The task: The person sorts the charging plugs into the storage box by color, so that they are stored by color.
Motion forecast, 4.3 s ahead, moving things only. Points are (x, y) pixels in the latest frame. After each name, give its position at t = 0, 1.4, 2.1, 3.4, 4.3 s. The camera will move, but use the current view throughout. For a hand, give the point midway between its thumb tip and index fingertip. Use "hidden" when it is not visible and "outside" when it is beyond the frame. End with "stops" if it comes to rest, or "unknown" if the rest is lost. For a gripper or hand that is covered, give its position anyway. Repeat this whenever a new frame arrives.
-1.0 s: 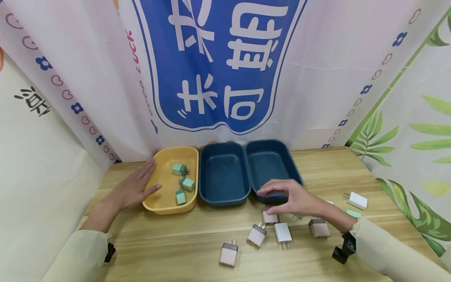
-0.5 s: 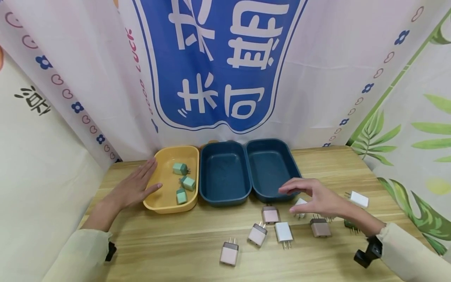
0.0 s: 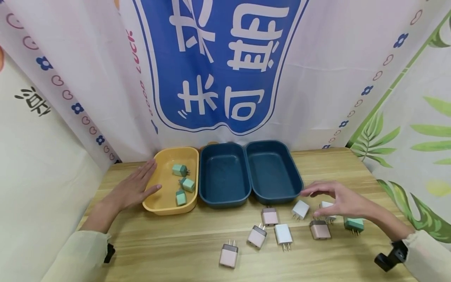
green charging plug: (354, 224) (354, 224) (351, 222) (341, 208) (317, 192)
right hand: (301, 203) (340, 215) (342, 219) (333, 206) (311, 190)

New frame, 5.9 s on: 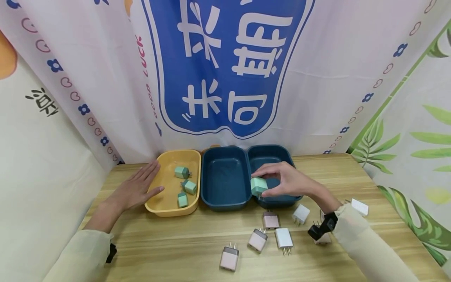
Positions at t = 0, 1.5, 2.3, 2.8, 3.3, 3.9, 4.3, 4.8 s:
green charging plug: (259, 186) (207, 186) (192, 187) (189, 197) stops
right hand: (250, 187) (199, 186) (184, 187) (181, 186) (187, 185) (196, 189) (207, 195) (216, 212)

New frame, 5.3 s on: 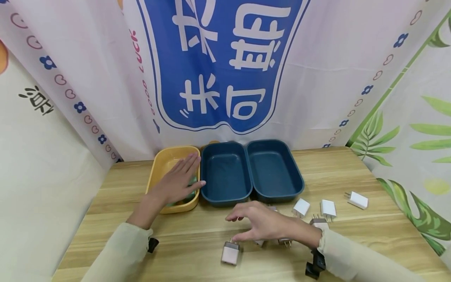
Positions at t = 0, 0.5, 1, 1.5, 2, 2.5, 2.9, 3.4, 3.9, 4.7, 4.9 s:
pink charging plug: (230, 253) (230, 253) (230, 252) (231, 251) (232, 250) (232, 246) (233, 237) (235, 213) (232, 194) (231, 171) (232, 167)
right hand: (222, 230) (222, 246) (222, 250) (222, 249) (223, 249) (223, 246) (223, 237) (225, 214) (223, 193) (223, 170) (224, 165)

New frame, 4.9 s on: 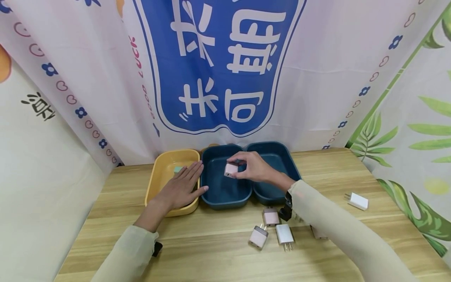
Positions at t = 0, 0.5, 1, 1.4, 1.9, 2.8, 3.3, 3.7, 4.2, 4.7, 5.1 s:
right hand: (223, 168) (226, 164) (227, 161) (227, 161) (228, 161) (233, 168) (234, 175) (235, 183) (239, 192) (244, 203) (246, 215)

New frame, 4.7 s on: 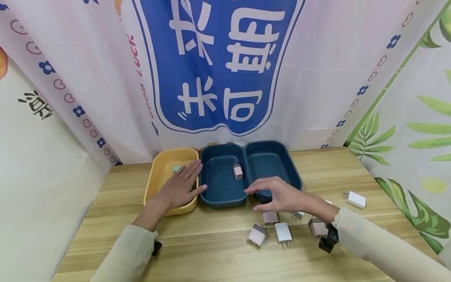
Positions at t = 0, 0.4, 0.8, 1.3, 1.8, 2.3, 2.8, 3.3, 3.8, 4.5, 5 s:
pink charging plug: (256, 235) (256, 235) (256, 235) (256, 235) (257, 236) (257, 236) (255, 237) (252, 231) (249, 217) (241, 195) (235, 179)
right hand: (243, 202) (245, 214) (248, 224) (250, 231) (249, 233) (249, 236) (247, 237) (245, 232) (242, 218) (236, 196) (230, 180)

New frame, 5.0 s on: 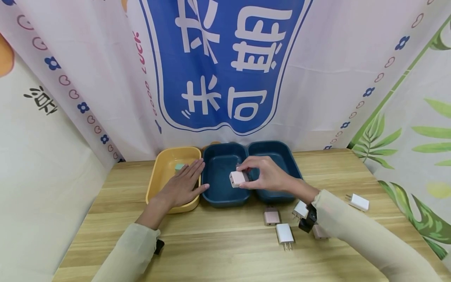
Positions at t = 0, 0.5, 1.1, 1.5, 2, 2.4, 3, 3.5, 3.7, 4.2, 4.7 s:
pink charging plug: (238, 179) (236, 169) (231, 165) (229, 163) (227, 164) (220, 177) stops
right hand: (232, 180) (230, 170) (225, 165) (223, 164) (222, 163) (224, 162) (227, 165) (230, 169) (232, 172) (241, 184) (250, 192)

